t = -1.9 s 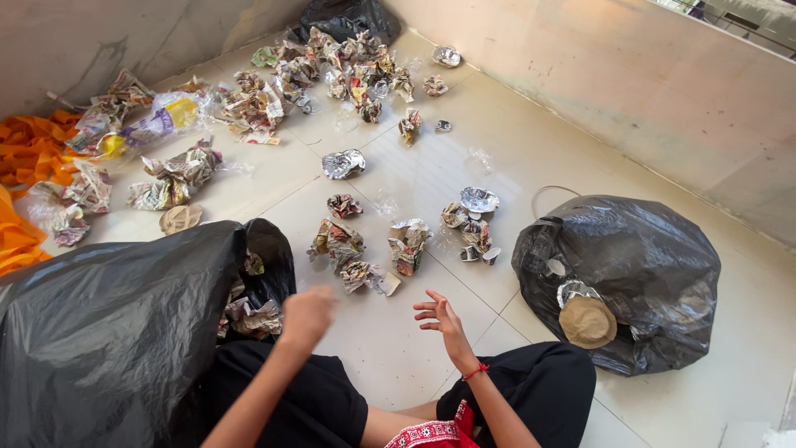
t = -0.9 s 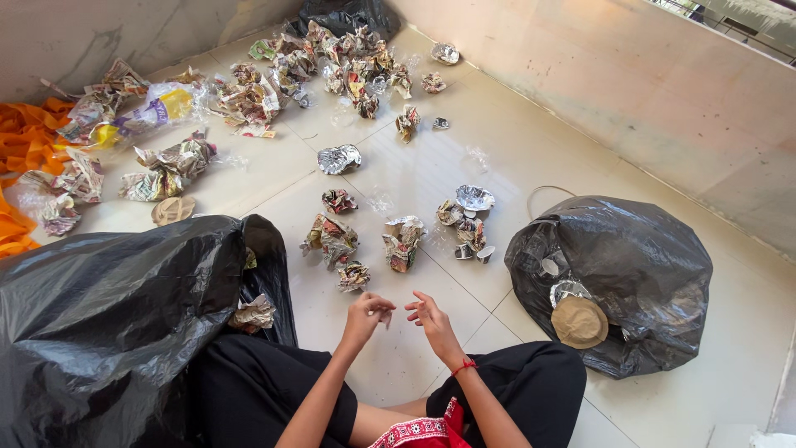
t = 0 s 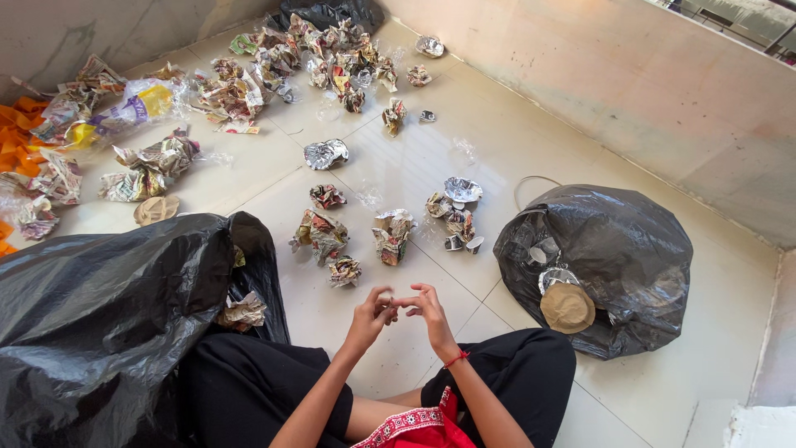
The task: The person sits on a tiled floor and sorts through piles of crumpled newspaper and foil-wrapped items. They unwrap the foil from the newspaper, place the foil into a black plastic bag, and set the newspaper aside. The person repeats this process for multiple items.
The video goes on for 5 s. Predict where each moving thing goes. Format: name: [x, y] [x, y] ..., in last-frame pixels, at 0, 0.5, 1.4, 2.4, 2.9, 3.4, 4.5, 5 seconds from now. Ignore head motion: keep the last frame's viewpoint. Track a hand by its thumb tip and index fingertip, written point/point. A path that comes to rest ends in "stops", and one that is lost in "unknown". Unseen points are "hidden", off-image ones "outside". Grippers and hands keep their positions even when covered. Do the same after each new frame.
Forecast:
crumpled newspaper sheet with yellow and red print: [345, 271] [345, 271] [348, 271] [406, 300] [405, 299] [405, 306] [393, 289] [395, 301]
left hand: [391, 309]/[390, 293] [302, 295]/[308, 285] [342, 291]/[338, 265] [390, 307]/[393, 287] [384, 298]/[393, 287] [389, 301]/[389, 295] [325, 276]/[327, 277] [337, 271]/[329, 269]
right hand: [426, 292]/[414, 287] [423, 292]/[414, 286] [427, 292]/[414, 288] [424, 297]/[430, 276] [434, 293]/[436, 272] [436, 290]/[436, 271] [492, 285]/[480, 279] [469, 287]/[469, 292]

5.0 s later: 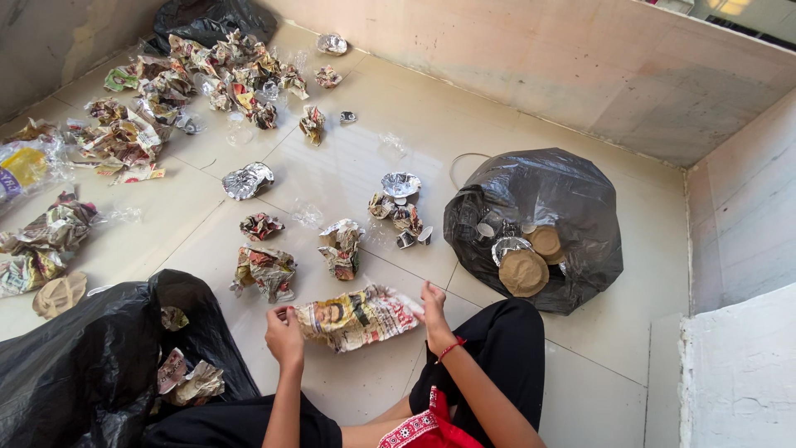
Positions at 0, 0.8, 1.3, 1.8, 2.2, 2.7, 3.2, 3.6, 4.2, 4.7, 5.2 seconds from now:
crumpled newspaper sheet with yellow and red print: [358, 317] [359, 326] [360, 332] [365, 326] [361, 326] [358, 326] [368, 336] [367, 328] [361, 319] stops
left hand: [290, 304]/[281, 304] [332, 361]/[325, 313] [338, 355]/[339, 314] [344, 368]/[328, 313] [329, 387]/[314, 319] [336, 357]/[308, 312] [364, 368]/[350, 316] [363, 374]/[347, 315] [355, 355]/[340, 311] [365, 372]/[334, 312] [369, 375]/[336, 312]
right hand: [428, 283]/[430, 286] [389, 303]/[399, 278] [365, 328]/[368, 299] [385, 308]/[400, 279] [386, 304]/[403, 277] [387, 301]/[407, 273] [365, 329]/[367, 298] [389, 292]/[401, 265] [349, 361]/[358, 324] [390, 336]/[396, 303] [406, 311]/[412, 284]

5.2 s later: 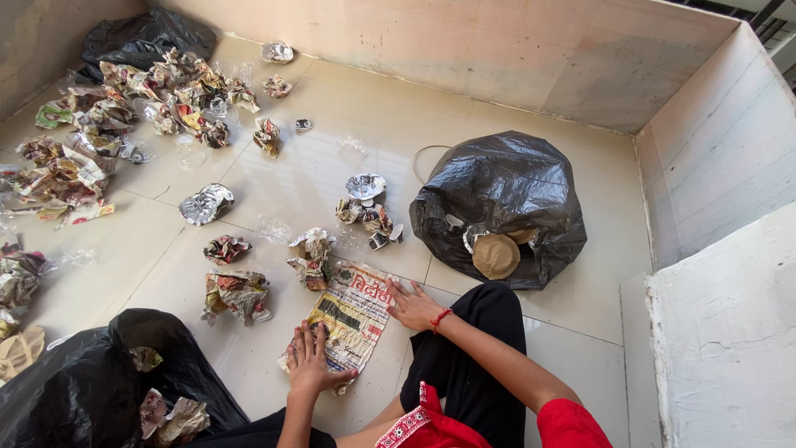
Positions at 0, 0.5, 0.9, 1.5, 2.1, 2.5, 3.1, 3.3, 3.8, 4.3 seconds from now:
crumpled newspaper sheet with yellow and red print: [342, 322] [345, 324] [350, 326] [358, 330] [346, 342] stops
left hand: [358, 379]/[317, 322] [352, 381]/[327, 320] [353, 382]/[331, 320] [343, 384]/[331, 329] [359, 286]/[359, 276] [357, 285]/[353, 280] [336, 308]/[337, 311] [318, 328]/[322, 339] [328, 323]/[333, 327] [330, 321]/[335, 315]
right hand: [387, 309]/[389, 281] [369, 322]/[370, 285] [373, 296]/[379, 267] [363, 311]/[369, 276] [366, 289]/[381, 257] [369, 282]/[387, 256] [371, 279]/[386, 257] [370, 281]/[384, 258] [367, 288]/[380, 261] [367, 290]/[380, 262]

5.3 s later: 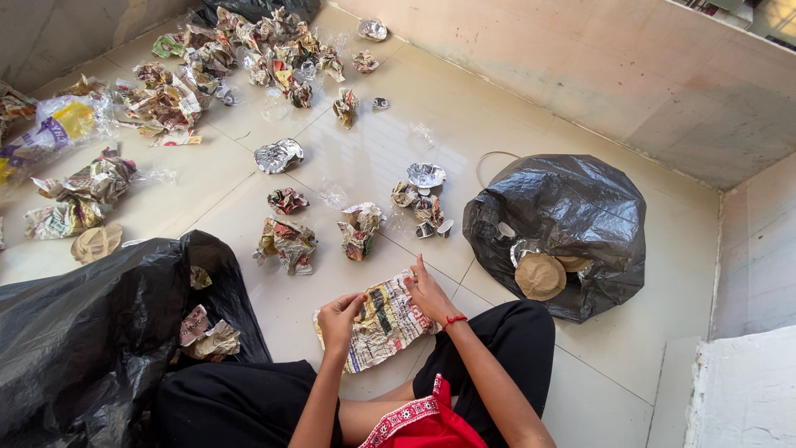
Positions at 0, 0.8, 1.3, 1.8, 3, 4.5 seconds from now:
left hand: [363, 297]/[362, 296] [360, 296]/[363, 286] [347, 290]/[354, 292] [353, 289]/[356, 281] [365, 289]/[367, 299] [354, 286]/[357, 303]

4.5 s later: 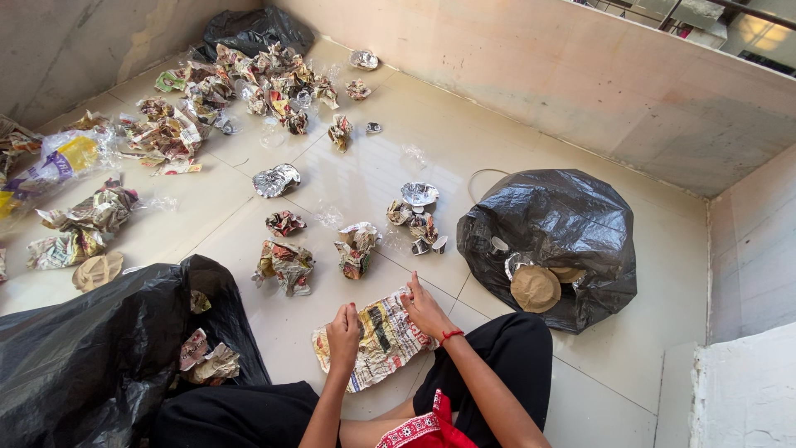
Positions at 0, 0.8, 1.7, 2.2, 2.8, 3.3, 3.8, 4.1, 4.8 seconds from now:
left hand: [352, 305]/[355, 322] [367, 311]/[374, 303] [368, 311]/[373, 311] [369, 310]/[371, 325] [362, 304]/[364, 319] [368, 313]/[372, 312] [347, 306]/[349, 324] [351, 305]/[349, 327] [427, 320]/[432, 303]

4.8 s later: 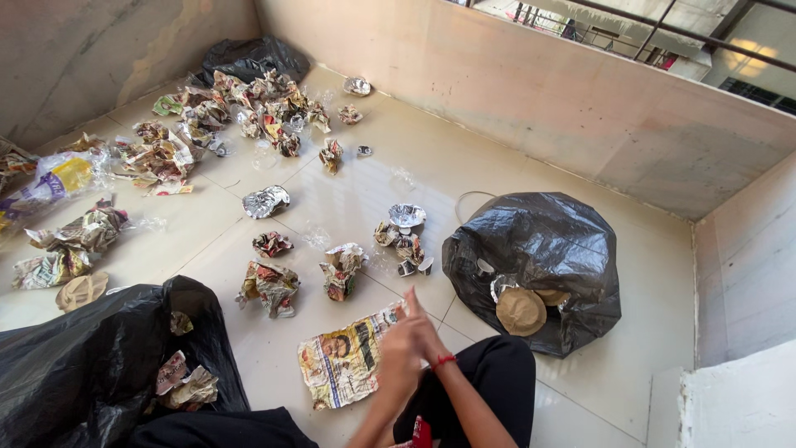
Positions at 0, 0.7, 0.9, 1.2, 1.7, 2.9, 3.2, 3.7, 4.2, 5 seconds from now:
crumpled newspaper sheet with yellow and red print: [354, 357] [358, 359] [354, 348] [346, 338] [360, 351] [355, 349] [361, 353] [347, 352] [351, 365] [354, 363]
left hand: [414, 343]/[419, 325] [352, 403]/[335, 349] [351, 389]/[326, 346] [356, 401]/[320, 346] [352, 415]/[335, 347] [353, 362]/[345, 324] [349, 357]/[352, 348] [328, 343]/[332, 340] [344, 353]/[345, 348] [351, 372]/[349, 352]
right hand: [396, 309]/[413, 286] [386, 324]/[406, 297] [356, 377]/[353, 354] [378, 352]/[375, 335] [367, 354]/[366, 323] [364, 337]/[369, 319] [398, 313]/[387, 315] [393, 312]/[373, 305] [362, 345]/[361, 315] [380, 328]/[381, 321]

